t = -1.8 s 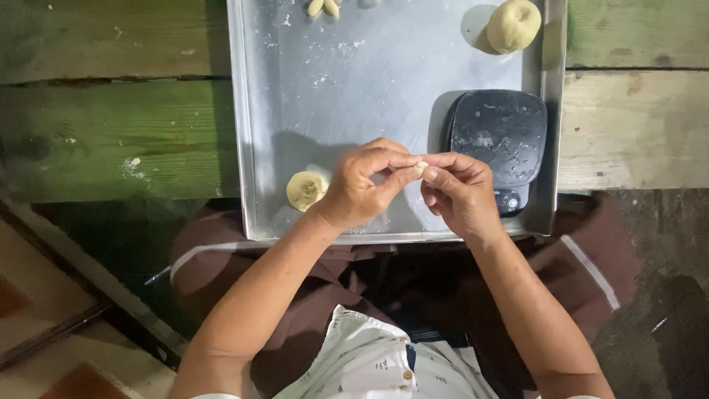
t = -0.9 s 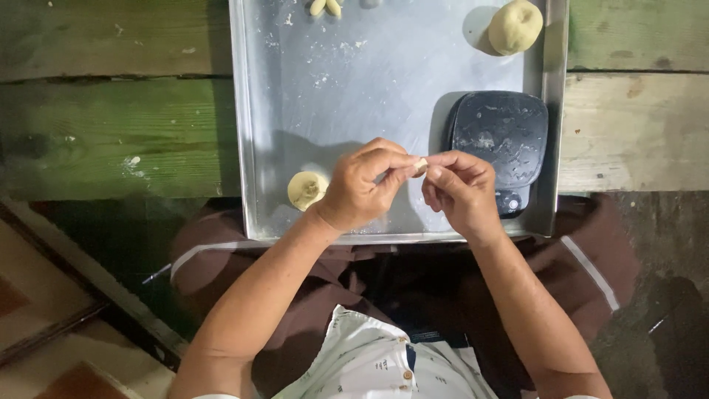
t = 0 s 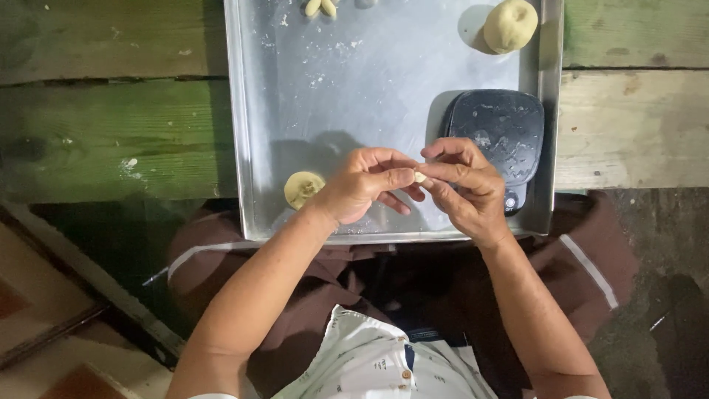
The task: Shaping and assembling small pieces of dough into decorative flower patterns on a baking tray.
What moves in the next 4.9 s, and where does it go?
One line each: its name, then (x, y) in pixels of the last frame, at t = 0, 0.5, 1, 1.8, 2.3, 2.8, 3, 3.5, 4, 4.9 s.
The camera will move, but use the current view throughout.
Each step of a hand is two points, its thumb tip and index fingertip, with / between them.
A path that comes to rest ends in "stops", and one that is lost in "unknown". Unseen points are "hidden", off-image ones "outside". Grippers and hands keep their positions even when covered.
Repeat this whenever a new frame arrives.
small pale dough piece: (420, 176) (420, 167) (418, 169) (420, 162) (422, 174) (424, 167) (423, 166) (419, 164) (425, 168) (421, 160)
left hand: (417, 175)/(422, 173) (418, 164)/(419, 165) (419, 164)/(416, 166) (416, 170)/(419, 156) (419, 174)/(417, 172) (415, 156)/(417, 171) (411, 149)/(422, 173) (413, 161)/(415, 160) (422, 167)/(423, 169) (414, 165)/(416, 153)
right hand: (423, 178)/(420, 165) (419, 170)/(420, 154) (414, 175)/(418, 157) (424, 166)/(423, 156) (432, 172)/(418, 161) (418, 185)/(424, 146) (418, 174)/(424, 155) (426, 170)/(421, 159) (434, 166)/(417, 152) (423, 165)/(425, 156)

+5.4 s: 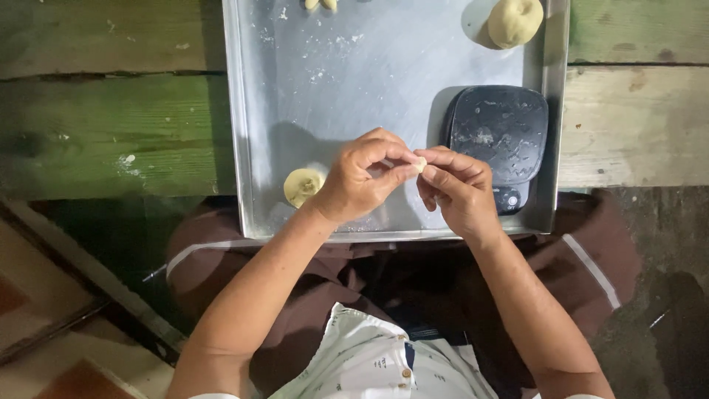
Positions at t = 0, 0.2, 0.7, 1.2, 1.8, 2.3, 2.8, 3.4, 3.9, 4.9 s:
small pale dough piece: (419, 165) (420, 165) (419, 170) (419, 164) (423, 165) (424, 165) (422, 176) (436, 164) (408, 180) (413, 179)
left hand: (417, 167)/(416, 158) (421, 169)/(425, 147) (416, 168)/(421, 166) (416, 170)/(416, 158) (415, 169)/(416, 159) (415, 168)/(416, 160) (413, 176)/(413, 172) (340, 166)/(343, 171) (399, 184)/(405, 175) (301, 170)/(292, 182)
right hand: (427, 170)/(418, 155) (426, 172)/(425, 154) (423, 173)/(425, 169) (421, 174)/(430, 168) (418, 174)/(427, 154) (421, 174)/(427, 156) (414, 184)/(420, 169) (435, 165)/(437, 159) (410, 185)/(410, 172) (411, 179)/(415, 170)

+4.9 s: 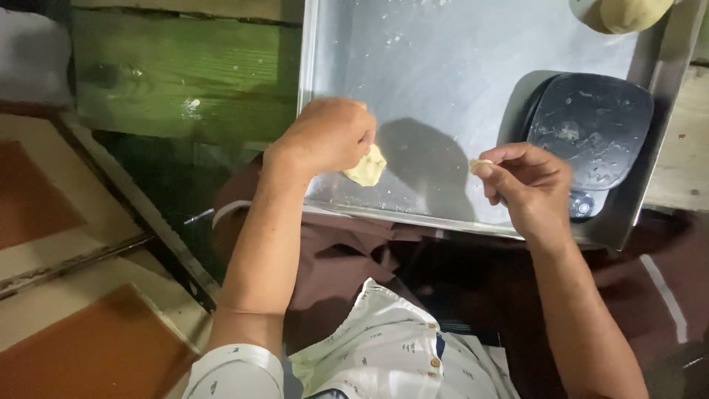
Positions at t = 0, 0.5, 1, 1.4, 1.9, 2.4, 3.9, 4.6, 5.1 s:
small pale dough piece: (481, 166) (476, 164) (470, 162) (476, 159) (476, 156) (480, 154) (490, 160) (494, 184) (495, 161)
tiny square dough scrap: hidden (386, 108) (378, 121) stops
left hand: (360, 140)/(350, 150) (372, 105)/(383, 113) (460, 165)/(474, 137) (411, 90)/(412, 70) (481, 163)/(493, 148) (478, 147)/(479, 155) (492, 163)/(487, 155) (494, 186)/(504, 181) (492, 169)/(491, 160)
right hand: (479, 167)/(485, 158) (484, 163)/(482, 156) (475, 163)/(476, 154) (483, 157)/(485, 159) (478, 158)/(479, 149) (483, 157)/(478, 152) (505, 157)/(497, 155) (496, 186)/(496, 166) (493, 168)/(498, 158)

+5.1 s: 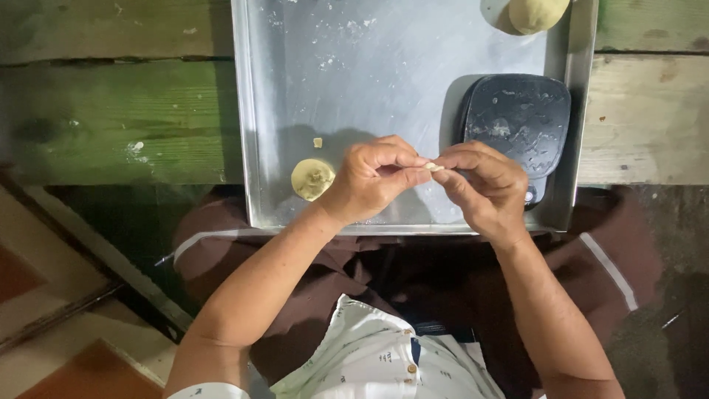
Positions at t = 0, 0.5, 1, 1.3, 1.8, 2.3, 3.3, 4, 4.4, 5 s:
small pale dough piece: (433, 166) (433, 172) (428, 165) (428, 162) (429, 167) (431, 176) (437, 154) (429, 156) (430, 162) (428, 180)
left hand: (431, 175)/(429, 165) (432, 179)/(430, 167) (430, 168)/(428, 157) (427, 160)/(424, 154) (425, 166)/(424, 159) (433, 182)/(439, 172) (428, 162)/(433, 150) (423, 155)/(427, 144) (426, 158)/(428, 146) (428, 169)/(444, 157)
right hand: (432, 173)/(436, 162) (444, 166)/(436, 173) (440, 165)/(426, 172) (421, 174)/(423, 164) (425, 177)/(430, 164) (436, 177)/(436, 164) (438, 155)/(449, 150) (429, 162)/(437, 150) (420, 170)/(433, 152) (431, 185)/(433, 172)

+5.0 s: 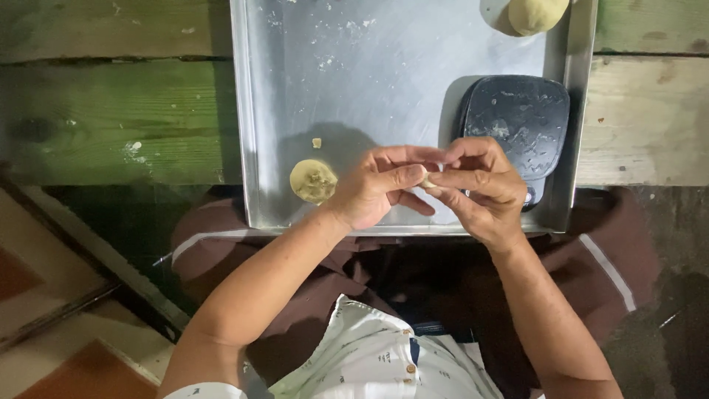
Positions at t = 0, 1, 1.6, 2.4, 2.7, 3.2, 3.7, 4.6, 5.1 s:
small pale dough piece: (428, 181) (432, 162) (432, 161) (430, 170) (432, 161) (431, 153) (434, 177) (427, 166) (437, 174)
left hand: (427, 170)/(444, 158) (426, 159)/(427, 137) (427, 160)/(426, 157) (429, 166)/(434, 162) (429, 159)/(430, 156) (429, 164)/(426, 149) (432, 184)/(431, 171) (427, 163)/(425, 163) (435, 175)/(432, 170)
right hand: (430, 185)/(432, 173) (431, 172)/(439, 158) (435, 168)/(434, 158) (435, 170)/(427, 153) (429, 171)/(434, 153) (440, 156)/(443, 147) (440, 172)/(436, 141) (420, 176)/(430, 155) (434, 168)/(435, 167)

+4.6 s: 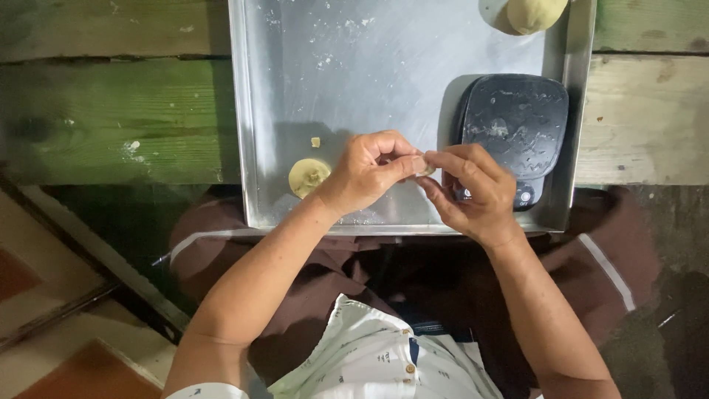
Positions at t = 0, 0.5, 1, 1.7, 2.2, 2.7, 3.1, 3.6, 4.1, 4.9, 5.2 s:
left hand: (425, 162)/(423, 162) (433, 174)/(431, 169) (424, 160)/(427, 152) (428, 170)/(429, 158) (430, 167)/(431, 164) (434, 177)/(434, 160) (427, 157)/(421, 164) (428, 159)/(425, 164) (433, 170)/(433, 157) (427, 170)/(433, 155) (421, 158)/(426, 153)
right hand: (419, 175)/(428, 153) (432, 167)/(433, 166) (435, 167)/(439, 154) (440, 164)/(444, 158) (442, 164)/(436, 163) (436, 161)/(424, 179) (421, 170)/(416, 166) (436, 163)/(428, 165) (440, 156)/(431, 183) (432, 164)/(428, 168) (432, 164)/(435, 153)

